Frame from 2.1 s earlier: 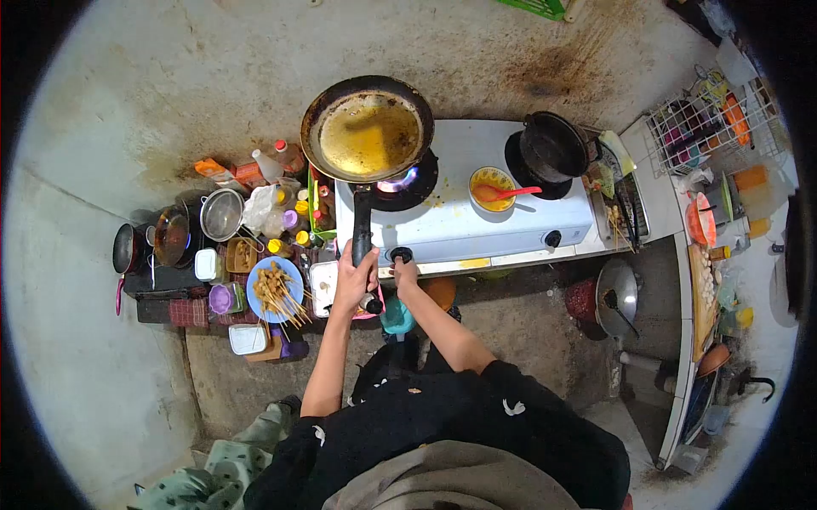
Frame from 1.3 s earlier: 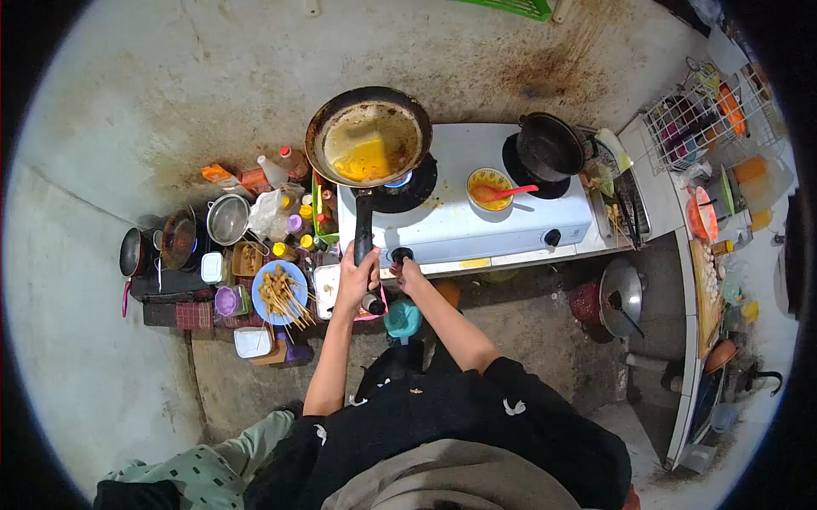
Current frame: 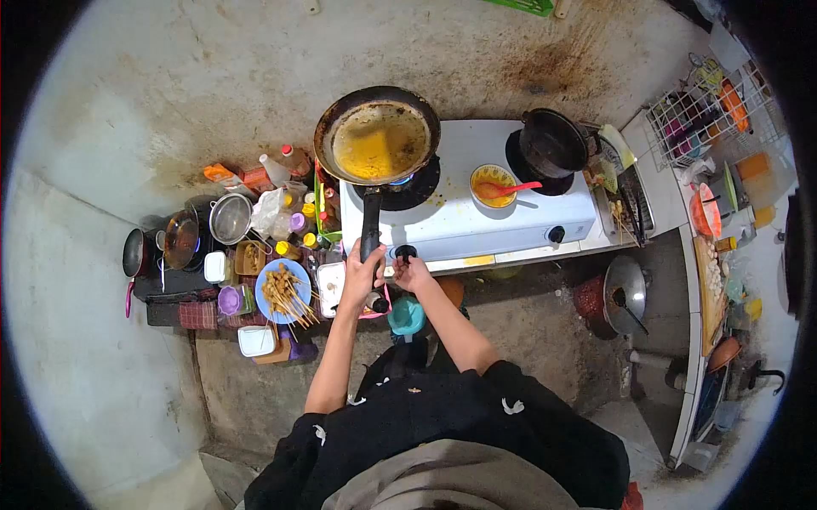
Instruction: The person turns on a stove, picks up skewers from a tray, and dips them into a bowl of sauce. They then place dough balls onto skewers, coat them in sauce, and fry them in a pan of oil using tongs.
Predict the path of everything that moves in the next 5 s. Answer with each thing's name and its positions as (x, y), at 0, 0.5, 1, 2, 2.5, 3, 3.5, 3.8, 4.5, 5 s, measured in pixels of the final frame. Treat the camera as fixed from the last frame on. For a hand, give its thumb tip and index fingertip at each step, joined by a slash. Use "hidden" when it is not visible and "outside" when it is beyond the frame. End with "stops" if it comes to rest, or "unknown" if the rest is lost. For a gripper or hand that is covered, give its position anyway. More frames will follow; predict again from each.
black frying pan: (377, 136) (377, 136) (383, 147) (392, 165) stops
right hand: (409, 254)/(399, 257) (410, 255)/(400, 257) (408, 255)/(399, 257) (405, 253)/(399, 257) (404, 254)/(397, 259) (407, 254)/(398, 262) (497, 280)/(489, 283) (579, 239)/(573, 243) (633, 225)/(646, 222) (639, 221)/(644, 222)

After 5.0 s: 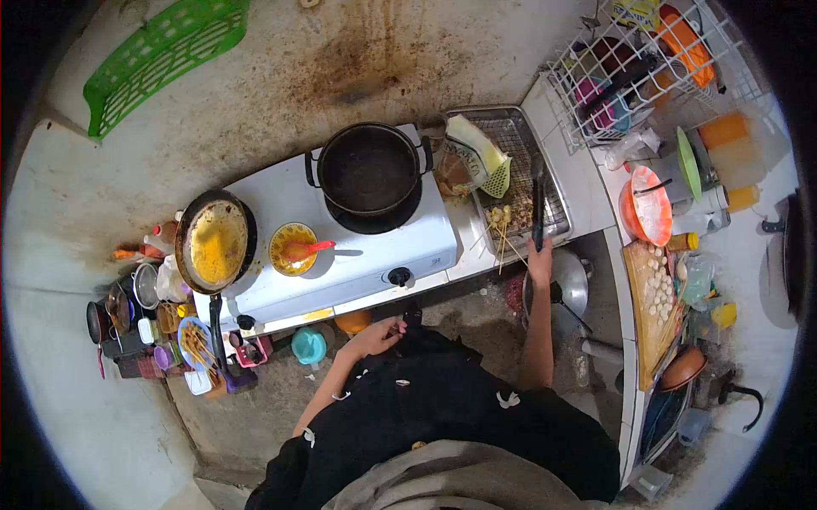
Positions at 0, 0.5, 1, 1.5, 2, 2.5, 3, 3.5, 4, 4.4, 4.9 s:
black and steel tongs: (537, 204) (515, 154) (512, 144) (513, 141) (562, 146) (394, 221) (221, 298) (217, 234) (200, 232) (200, 232) (190, 237)
light green plastic strainer: (494, 177) (494, 177) (494, 177) (495, 173) (531, 193) (438, 306) (301, 361) (171, 283) (176, 246) (180, 242) (185, 237)
left hand: (399, 336)/(403, 327) (416, 326)/(418, 314) (405, 330)/(406, 319) (401, 338)/(404, 328) (436, 306)/(441, 299) (385, 282)/(380, 257) (234, 373)/(237, 368) (137, 321)/(139, 320) (145, 259)/(144, 263) (146, 248)/(143, 250) (148, 239)/(146, 241)
right hand: (528, 238)/(542, 234) (512, 194)/(528, 190) (510, 183)/(527, 180) (510, 184)/(527, 179) (554, 204)/(573, 193) (460, 284)/(463, 246) (270, 332)/(270, 288) (230, 259)/(259, 248) (209, 256)/(242, 252) (209, 255)/(240, 255) (198, 255)/(226, 266)

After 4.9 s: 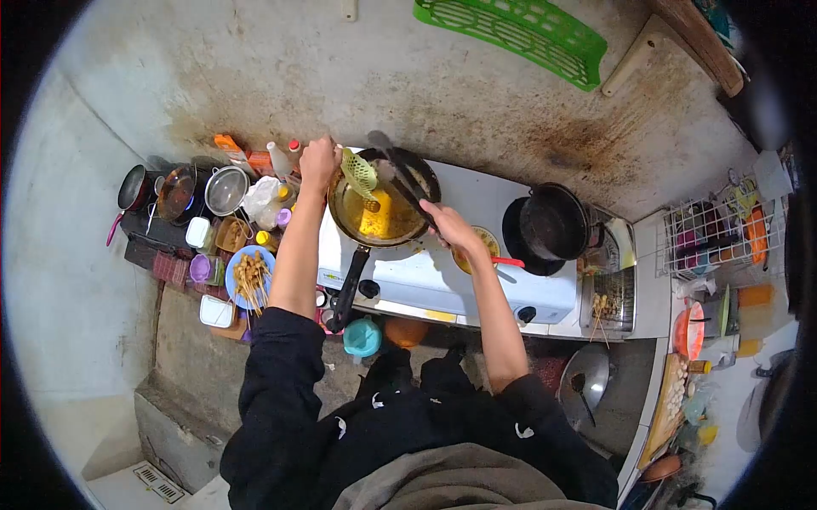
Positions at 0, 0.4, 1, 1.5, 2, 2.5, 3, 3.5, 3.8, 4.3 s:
left hand: (338, 147)/(330, 147) (332, 152)/(325, 149) (333, 151)/(325, 150) (332, 152)/(325, 150) (331, 154)/(323, 152) (329, 155)/(322, 154) stops
right hand: (425, 203)/(433, 230) (424, 204)/(429, 226) (429, 207)/(436, 225) (420, 208)/(430, 229) (418, 214)/(426, 229) (417, 210)/(422, 227) (419, 212)/(434, 222) (415, 206)/(429, 219) (417, 206)/(429, 221) (415, 199)/(429, 209)

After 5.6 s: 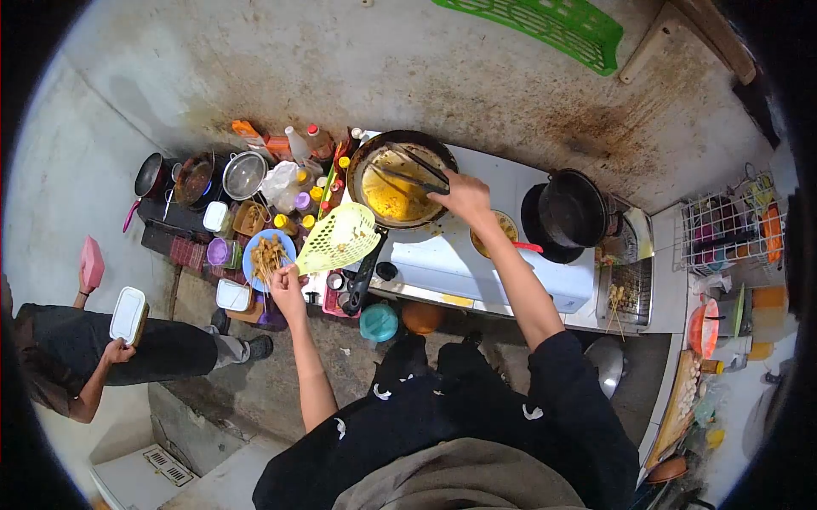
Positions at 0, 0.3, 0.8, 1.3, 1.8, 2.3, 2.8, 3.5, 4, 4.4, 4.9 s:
black and steel tongs: (411, 168) (419, 168) (459, 210) (626, 274) (678, 349) (649, 339) (649, 329) (647, 317) (636, 308) stops
light green plastic strainer: (341, 237) (354, 230) (382, 206) (515, 260) (614, 306) (629, 267) stops
bunch of fried skewers: (617, 301) (617, 301) (617, 301) (617, 301) (617, 301) (617, 301) (615, 298) (613, 297) (615, 320) (591, 324) (566, 347)
left hand: (290, 266)/(292, 267) (303, 257)/(305, 257) (332, 234)/(332, 236) (489, 277)/(484, 277) (612, 320)/(607, 316) (637, 285)/(631, 285) (622, 321)/(619, 295) (611, 315)/(604, 315) (607, 347)/(603, 353) (582, 365)/(579, 371) (559, 398)/(562, 395)
right hand: (435, 197)/(450, 175) (442, 196)/(450, 173) (500, 247)/(506, 214) (631, 344)/(643, 317) (661, 384)/(663, 380) (646, 367)/(644, 365) (645, 354)/(642, 354) (640, 343)/(650, 339) (629, 330)/(645, 324) (602, 365)/(598, 360) (565, 389)/(548, 388)

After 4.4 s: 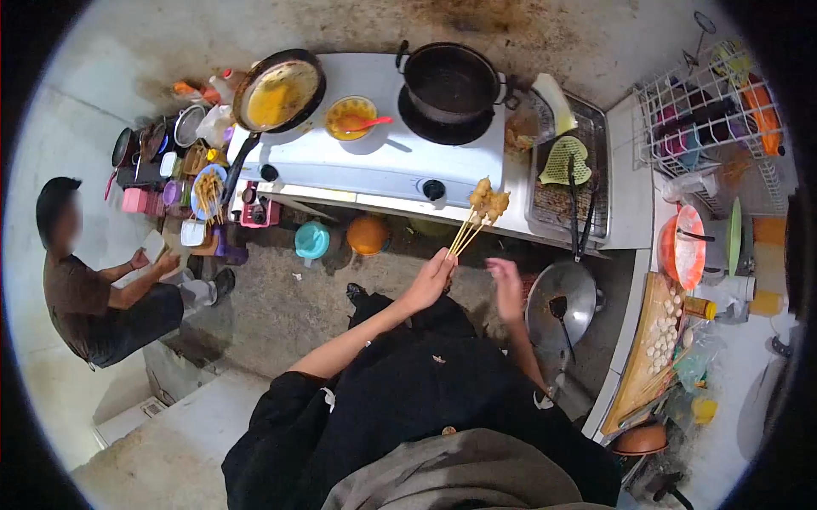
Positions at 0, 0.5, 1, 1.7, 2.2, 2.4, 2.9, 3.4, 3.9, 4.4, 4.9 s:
bunch of fried skewers: (480, 210) (417, 228) (380, 230) (342, 198) (352, 193) (394, 199) (543, 204) (552, 211) stops
left hand: (452, 256)/(455, 267) (390, 288)/(405, 288) (364, 302)/(375, 312) (315, 282)/(329, 291) (330, 270)/(342, 274) (365, 275)/(375, 275) (525, 262)/(521, 267) (555, 246)/(554, 246) (554, 240)/(553, 239) (550, 238)/(550, 238) (502, 279)/(492, 286)
right hand: (499, 266)/(496, 259) (395, 275)/(378, 274) (363, 284)/(352, 293) (316, 257)/(310, 259) (330, 254)/(325, 257) (368, 257)/(361, 258) (532, 247)/(523, 246) (554, 234)/(546, 237) (558, 230)/(553, 230) (558, 230)/(549, 232) (536, 308)/(530, 300)

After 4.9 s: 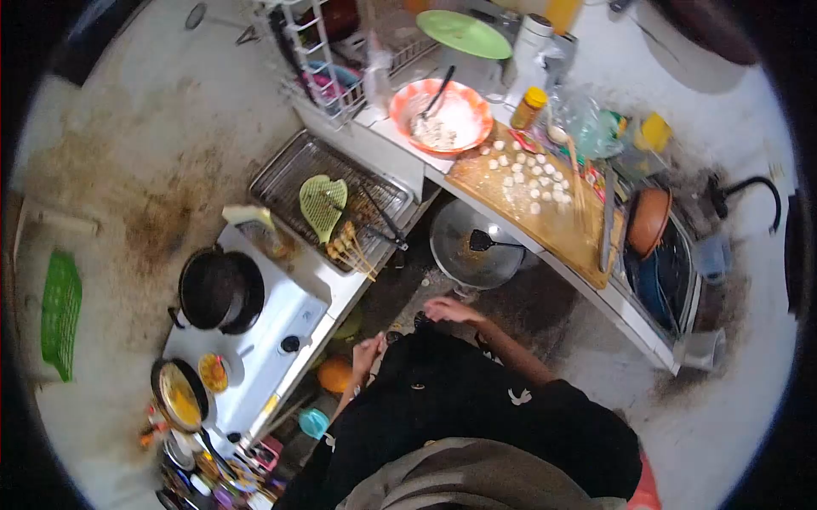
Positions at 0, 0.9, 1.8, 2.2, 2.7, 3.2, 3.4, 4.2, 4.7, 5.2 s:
light green plate: (463, 34) (463, 34) (463, 34) (463, 34) (463, 34) (463, 34) (463, 34) (463, 34) (462, 34) (449, 22)
translucent plastic tub: (461, 69) (461, 69) (461, 69) (461, 69) (461, 69) (461, 69) (461, 69) (461, 69) (461, 72) (484, 82)
left hand: (380, 334)/(384, 345) (485, 286)/(486, 280) (530, 195)/(526, 169) (519, 191)/(515, 165) (409, 315)/(404, 306) (319, 358)/(306, 348) (331, 344)/(328, 332) (437, 52)/(416, 40) (439, 33)/(438, 32) (419, 42)/(417, 33)
right hand: (431, 307)/(423, 307) (535, 270)/(524, 264) (586, 199)/(588, 183) (570, 189)/(571, 172) (426, 280)/(418, 275) (332, 349)/(328, 343) (338, 334)/(335, 326) (501, 92)/(504, 85) (492, 67)/(488, 73) (524, 49)/(510, 43)

